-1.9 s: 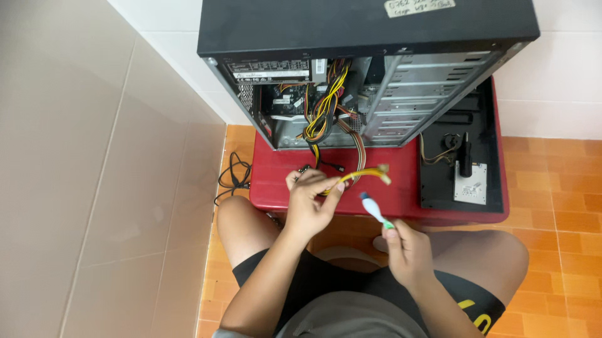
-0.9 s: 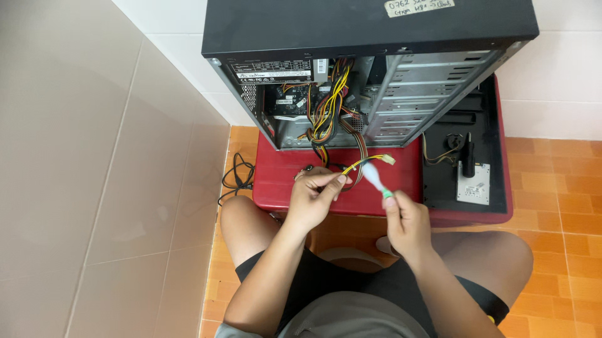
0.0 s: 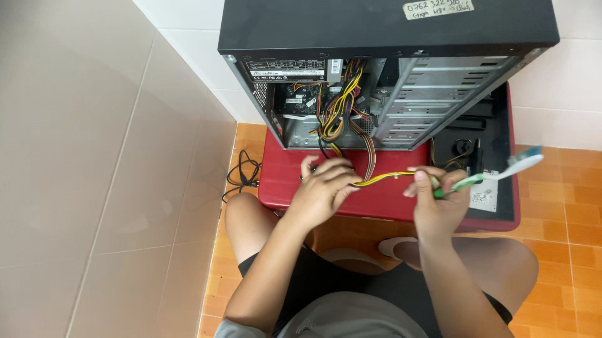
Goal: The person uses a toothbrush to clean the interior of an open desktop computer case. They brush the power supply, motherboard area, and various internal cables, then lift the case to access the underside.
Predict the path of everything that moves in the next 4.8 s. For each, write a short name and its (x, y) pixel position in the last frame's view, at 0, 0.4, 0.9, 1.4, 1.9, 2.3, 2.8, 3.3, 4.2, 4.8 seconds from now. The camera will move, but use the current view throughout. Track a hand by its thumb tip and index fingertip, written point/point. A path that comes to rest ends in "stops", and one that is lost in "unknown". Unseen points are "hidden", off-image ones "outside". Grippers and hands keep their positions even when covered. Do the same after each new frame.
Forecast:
green and white toothbrush: (484, 177) (499, 181) (392, 209) (398, 212) (389, 205) (389, 214) (386, 207) (434, 186) (435, 193) (409, 185)
bundle of yellow and black power cables: (337, 154) (338, 153) (339, 153) (335, 153) (334, 152) (334, 152) (335, 151) (344, 151) (346, 142) (347, 142)
left hand: (358, 187)/(361, 182) (356, 175)/(360, 174) (354, 176)/(364, 177) (348, 173)/(356, 177) (348, 179)/(354, 183) (346, 180)/(356, 183) (356, 182)/(359, 182) (375, 191)/(380, 192) (364, 171)/(358, 170) (363, 170)/(360, 171)
right hand: (423, 172)/(441, 187) (450, 176)/(454, 193) (394, 223)/(383, 235) (406, 219)/(394, 241) (393, 214)/(391, 234) (391, 225)/(386, 236) (391, 213)/(385, 237) (400, 190)/(407, 204) (432, 199)/(416, 215) (408, 200)/(398, 219)

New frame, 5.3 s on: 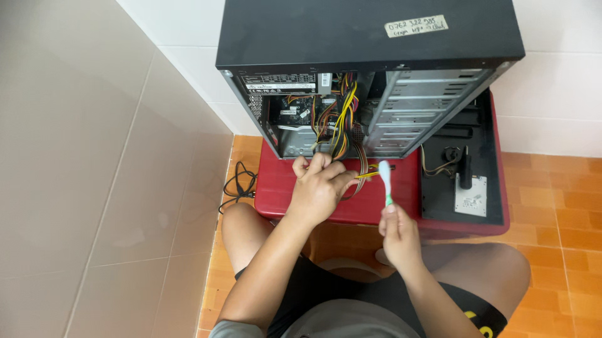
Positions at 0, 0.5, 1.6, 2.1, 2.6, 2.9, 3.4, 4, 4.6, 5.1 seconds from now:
green and white toothbrush: (388, 192) (404, 191) (376, 201) (374, 196) (413, 192) (399, 196) (391, 210) (388, 202) (376, 175) (386, 176)
bundle of yellow and black power cables: (340, 151) (339, 153) (344, 151) (343, 150) (329, 148) (319, 141) (328, 137) stops
left hand: (355, 179)/(354, 178) (355, 181)/(353, 177) (356, 183)/(353, 165) (357, 184)/(355, 163) (329, 174)/(339, 177) (319, 165)/(323, 159) (348, 132)/(343, 128) (359, 139)/(355, 134) (353, 149)/(352, 149) (353, 153)/(350, 151)
right hand: (392, 206)/(382, 226) (407, 204)/(393, 222) (378, 214)/(372, 233) (379, 207)/(372, 228) (416, 204)/(402, 222) (402, 209)/(391, 226) (393, 222)/(383, 237) (391, 213)/(385, 232) (379, 188)/(374, 208) (388, 191)/(379, 212)

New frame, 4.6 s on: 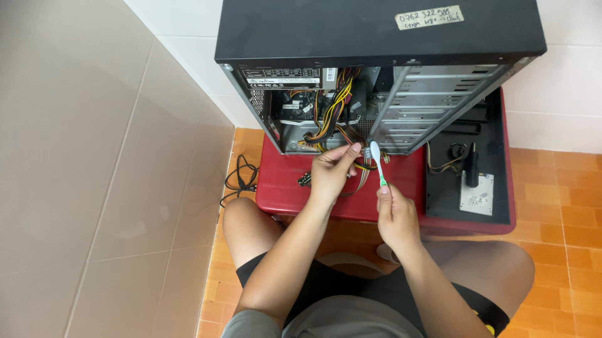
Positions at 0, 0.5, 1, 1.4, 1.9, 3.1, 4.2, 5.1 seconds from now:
green and white toothbrush: (381, 174) (391, 175) (392, 180) (390, 183) (363, 186) (342, 203) (344, 181) (363, 132)
bundle of yellow and black power cables: (330, 137) (330, 138) (331, 138) (330, 138) (329, 139) (325, 139) (318, 144) (309, 140)
left hand: (357, 146)/(357, 145) (358, 150)/(355, 147) (359, 152)/(357, 150) (347, 149)/(354, 149) (355, 158)/(356, 153) (333, 163)/(332, 159) (332, 158)/(322, 160) (311, 166)/(307, 166)
right hand: (384, 187)/(379, 207) (394, 189)/(383, 211) (394, 195)/(387, 213) (395, 197)/(387, 220) (372, 198)/(367, 221) (354, 211)/(360, 237) (338, 195)/(340, 181) (366, 148)/(352, 153)

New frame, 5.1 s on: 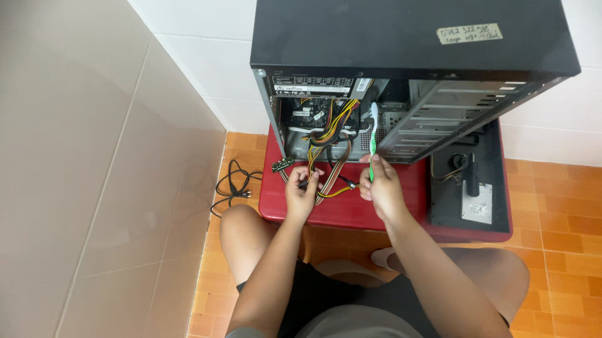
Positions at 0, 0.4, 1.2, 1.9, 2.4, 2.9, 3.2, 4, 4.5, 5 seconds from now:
green and white toothbrush: (373, 140) (374, 141) (375, 141) (364, 146) (361, 143) (362, 141) (373, 137) (373, 132) (366, 128) (364, 123)
right hand: (376, 156)/(362, 160) (373, 156)/(364, 163) (374, 155)/(364, 159) (365, 161)/(356, 169) (362, 158)/(352, 165) (362, 159)/(354, 167) (370, 150)/(360, 155) (372, 147)/(363, 153) (364, 141)/(357, 149) (366, 135)/(355, 141)

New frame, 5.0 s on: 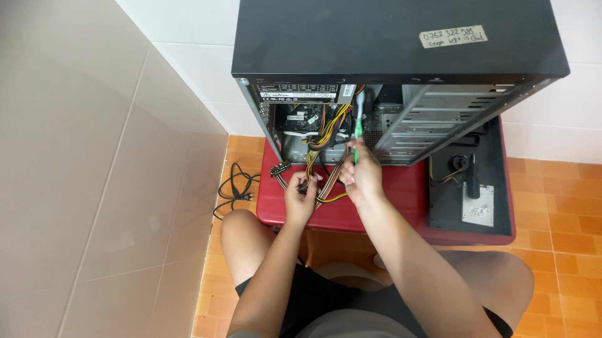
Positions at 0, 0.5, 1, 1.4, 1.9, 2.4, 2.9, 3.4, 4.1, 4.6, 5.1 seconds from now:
green and white toothbrush: (358, 127) (358, 125) (370, 133) (364, 140) (362, 142) (359, 147) (358, 153) (366, 155) (367, 164) (409, 153) (418, 152)
left hand: (315, 178)/(314, 178) (315, 177)/(313, 179) (312, 177)/(311, 178) (307, 176)/(306, 179) (300, 176)/(299, 179) (299, 175)/(297, 179) (301, 175)/(298, 178) (301, 175)/(299, 179) stops
right hand: (361, 139)/(350, 145) (361, 136)/(349, 142) (370, 146)/(357, 151) (366, 154)/(355, 159) (365, 159)/(352, 165) (362, 164)/(352, 172) (361, 170)/(352, 179) (369, 172)/(359, 182) (371, 182)/(365, 193) (414, 178)/(414, 179) (434, 173)/(437, 170)

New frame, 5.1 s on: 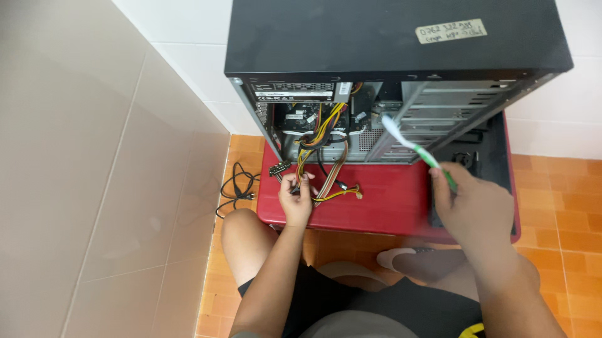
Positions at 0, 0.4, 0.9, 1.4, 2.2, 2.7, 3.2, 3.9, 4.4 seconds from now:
green and white toothbrush: (420, 151) (424, 145) (403, 165) (397, 172) (405, 187) (450, 202) (473, 195) (441, 149) (444, 137)
bundle of yellow and black power cables: (308, 150) (307, 151) (308, 151) (309, 151) (326, 148) (333, 150) stops
left hand: (305, 177)/(302, 182) (305, 177)/(302, 182) (306, 176)/(305, 179) (307, 176)/(306, 179) (334, 182)/(331, 181) (351, 200)/(334, 172) (277, 167)/(261, 159) (280, 137)/(264, 116) (275, 131)/(260, 116)
right hand: (436, 172)/(440, 169) (444, 165)/(444, 161) (415, 183)/(417, 180) (409, 190)/(410, 188) (414, 204)/(402, 210) (436, 217)/(433, 224) (455, 180)/(446, 179) (444, 141)/(451, 122) (445, 135)/(447, 133)

